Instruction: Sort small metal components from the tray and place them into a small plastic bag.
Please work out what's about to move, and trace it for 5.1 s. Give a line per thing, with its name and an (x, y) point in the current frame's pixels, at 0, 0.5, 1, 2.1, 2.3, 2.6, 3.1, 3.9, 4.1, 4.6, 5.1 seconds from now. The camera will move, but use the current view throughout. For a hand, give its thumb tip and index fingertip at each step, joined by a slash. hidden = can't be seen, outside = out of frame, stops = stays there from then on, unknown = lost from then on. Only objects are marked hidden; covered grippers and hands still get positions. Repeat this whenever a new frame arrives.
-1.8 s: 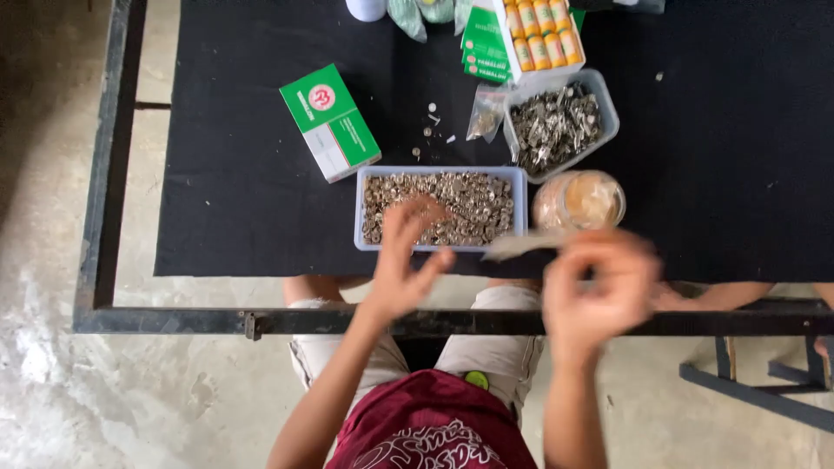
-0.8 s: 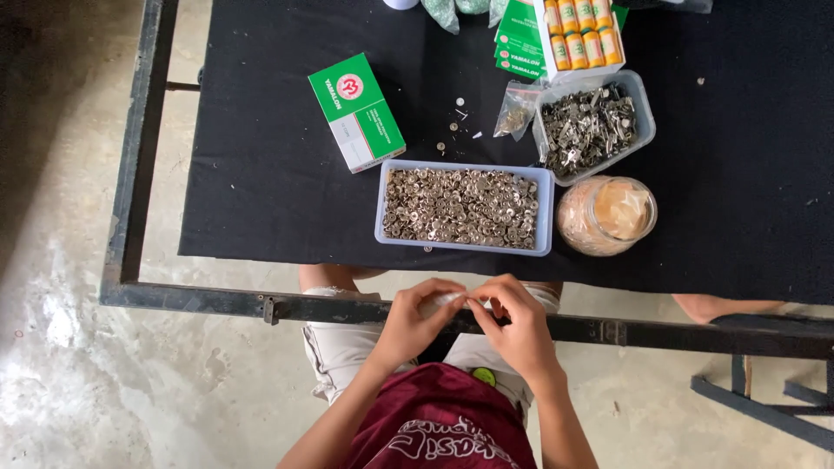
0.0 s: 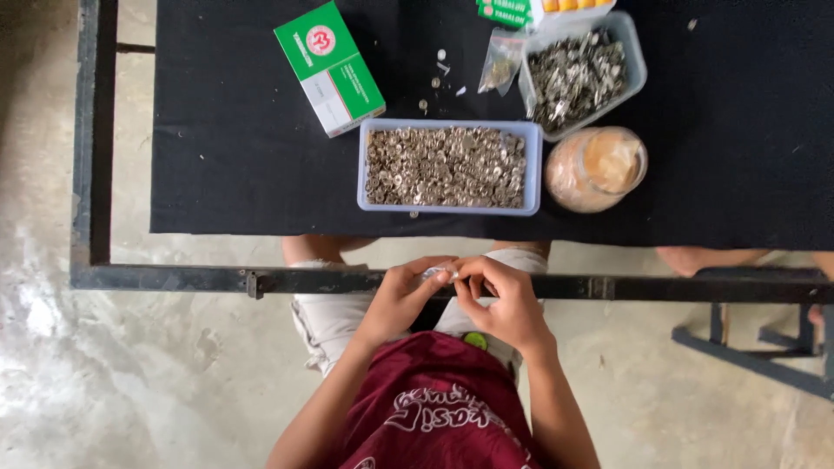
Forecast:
small clear plastic bag: (443, 272) (439, 254) (447, 188) (427, 124) (424, 114) (417, 140) (414, 143) (398, 138) (398, 148) (381, 140) (424, 155)
left hand: (449, 271)/(459, 261) (461, 262)/(465, 229) (458, 186)/(457, 177) (430, 180)/(418, 165) (434, 117)/(426, 101) (420, 140)/(418, 124) (431, 151)/(417, 126) (408, 141)/(411, 122) (422, 144)/(417, 128) (395, 142)/(380, 108) (442, 165)/(431, 125)
right hand: (451, 280)/(451, 276) (461, 269)/(457, 262) (471, 196)/(461, 174) (606, 92)/(592, 80) (600, 189)/(585, 178) (644, 207)/(623, 189) (450, 169)/(464, 143) (437, 159)/(449, 140) (454, 153)/(450, 150) (413, 177)/(417, 150) (467, 160)/(463, 144)

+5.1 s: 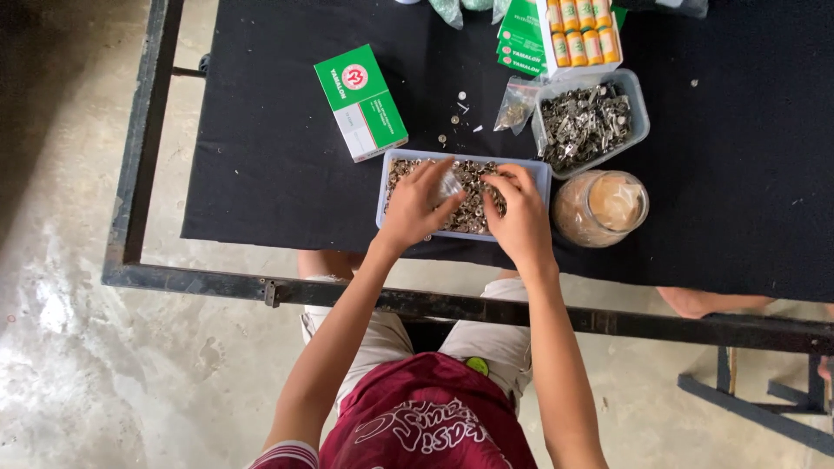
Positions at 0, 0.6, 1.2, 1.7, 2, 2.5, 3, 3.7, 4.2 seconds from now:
small clear plastic bag: (448, 186) (450, 183) (437, 178) (460, 187) (463, 192) (440, 163) (429, 158) (440, 171) (458, 184)
left hand: (465, 197)/(456, 160) (463, 195)/(457, 155) (454, 184)/(446, 161) (474, 197)/(472, 162) (475, 207)/(474, 171) (441, 164)/(449, 148) (435, 164)/(427, 141) (462, 181)/(439, 155) (473, 194)/(467, 168)
right hand: (487, 194)/(485, 179) (491, 184)/(485, 177) (508, 192)/(498, 174) (498, 192)/(498, 175) (496, 186)/(504, 170) (498, 188)/(495, 178) (493, 200)/(489, 193) (493, 178)/(494, 169) (489, 176)/(493, 169)

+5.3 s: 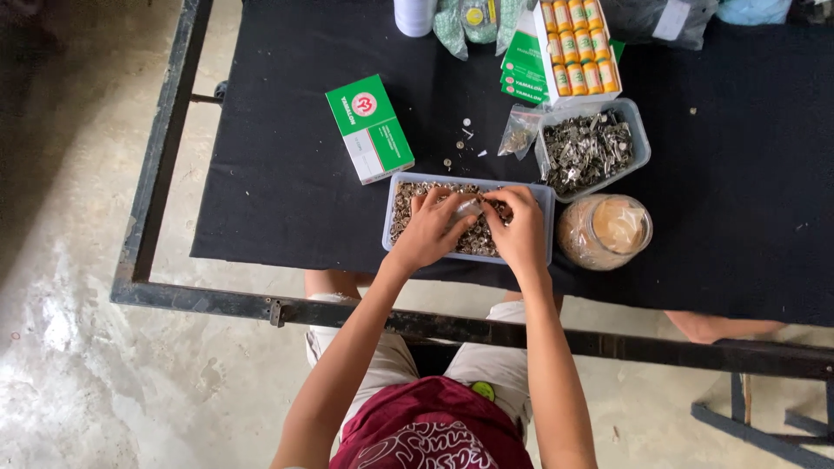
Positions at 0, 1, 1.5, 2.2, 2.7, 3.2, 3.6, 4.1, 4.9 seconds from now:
small clear plastic bag: (467, 208) (439, 195) (454, 205) (436, 187) (438, 201) (442, 197) (458, 209) (448, 189) (466, 198)
left hand: (475, 220)/(473, 207) (462, 207)/(446, 187) (469, 220)/(460, 188) (451, 195)/(443, 185) (457, 201)/(447, 201) (431, 190)/(458, 179) (473, 226)/(470, 187) (452, 195)/(458, 179) (465, 207)/(471, 189)
right hand: (484, 202)/(485, 197) (489, 202)/(485, 199) (490, 209)/(488, 206) (494, 199)/(489, 190) (476, 207)/(474, 200) (495, 202)/(501, 185) (491, 201)/(494, 196) (490, 202)/(489, 191) (488, 205)/(487, 198)

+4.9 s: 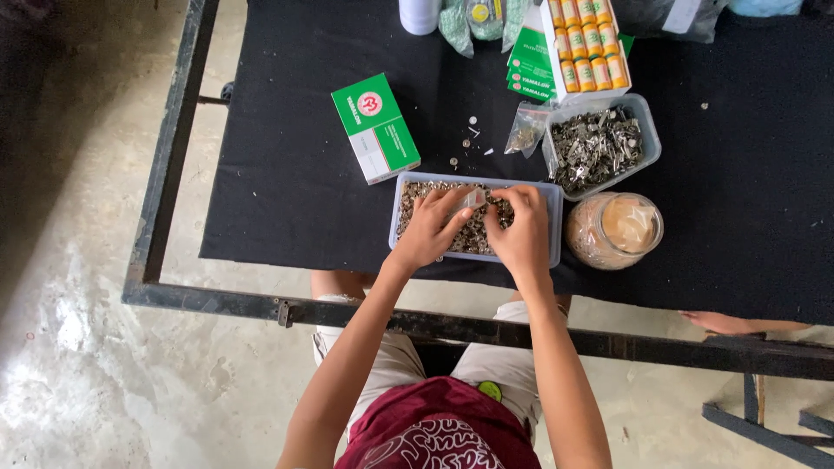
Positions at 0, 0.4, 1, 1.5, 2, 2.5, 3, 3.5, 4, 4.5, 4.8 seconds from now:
small clear plastic bag: (470, 201) (457, 195) (464, 198) (457, 202) (465, 211) (467, 209) (449, 183) (452, 195) (463, 212) (455, 207) (453, 207)
left hand: (470, 210)/(476, 191) (464, 205)/(466, 184) (467, 208)/(468, 188) (474, 214)/(466, 186) (480, 226)/(473, 193) (482, 226)/(472, 191) (452, 187)/(449, 175) (464, 197)/(458, 173) (464, 220)/(472, 197) (460, 207)/(468, 198) (457, 207)/(466, 197)
right hand: (494, 207)/(492, 200) (506, 196)/(504, 196) (504, 197)/(498, 193) (486, 198)/(484, 196) (493, 201)/(491, 199) (501, 200)/(490, 183) (505, 198)/(497, 187) (482, 211)/(484, 201) (502, 198)/(496, 190) (489, 198)/(486, 191) (486, 199)/(484, 190)

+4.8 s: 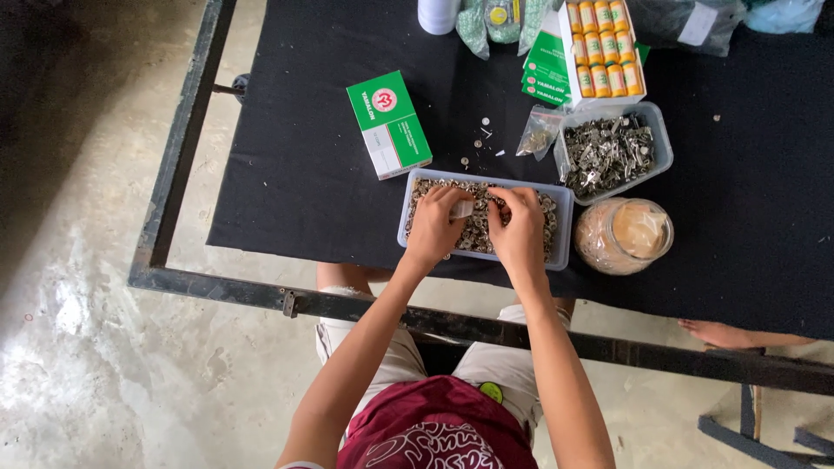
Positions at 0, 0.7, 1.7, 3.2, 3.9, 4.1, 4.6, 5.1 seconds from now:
left hand: (464, 209)/(474, 199) (465, 208)/(477, 196) (474, 219)/(478, 203) (477, 206)/(486, 198) (488, 216)/(478, 177) (485, 220)/(485, 188) (484, 229)/(482, 183) (485, 225)/(465, 199)
right hand: (494, 202)/(492, 193) (488, 201)/(485, 201) (496, 205)/(493, 190) (500, 195)/(489, 191) (512, 212)/(503, 187) (509, 216)/(500, 188) (504, 213)/(483, 196) (495, 211)/(491, 184)

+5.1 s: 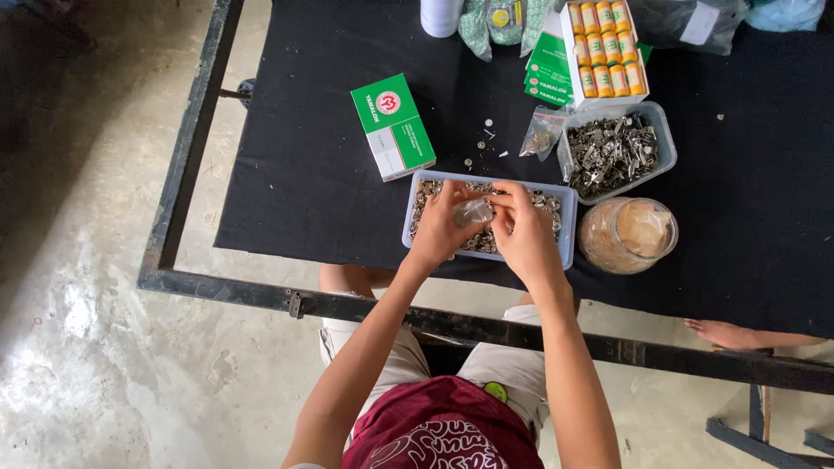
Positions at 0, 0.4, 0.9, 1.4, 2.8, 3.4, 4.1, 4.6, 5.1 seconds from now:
small clear plastic bag: (473, 212) (465, 198) (448, 189) (445, 178) (480, 210) stops
left hand: (489, 226)/(468, 199) (480, 203)/(469, 190) (469, 196)/(438, 178) (451, 185)/(435, 161) (486, 225)/(481, 200) (482, 222)/(477, 207) (483, 223)/(479, 211) (482, 217)/(480, 211) (478, 218)/(479, 206)
right hand: (498, 211)/(494, 184) (505, 205)/(504, 197) (493, 215)/(496, 202) (537, 226)/(536, 207) (509, 217)/(507, 203) (498, 222)/(498, 212) (500, 221)/(497, 216) (499, 225)/(491, 214) (490, 225)/(493, 213)

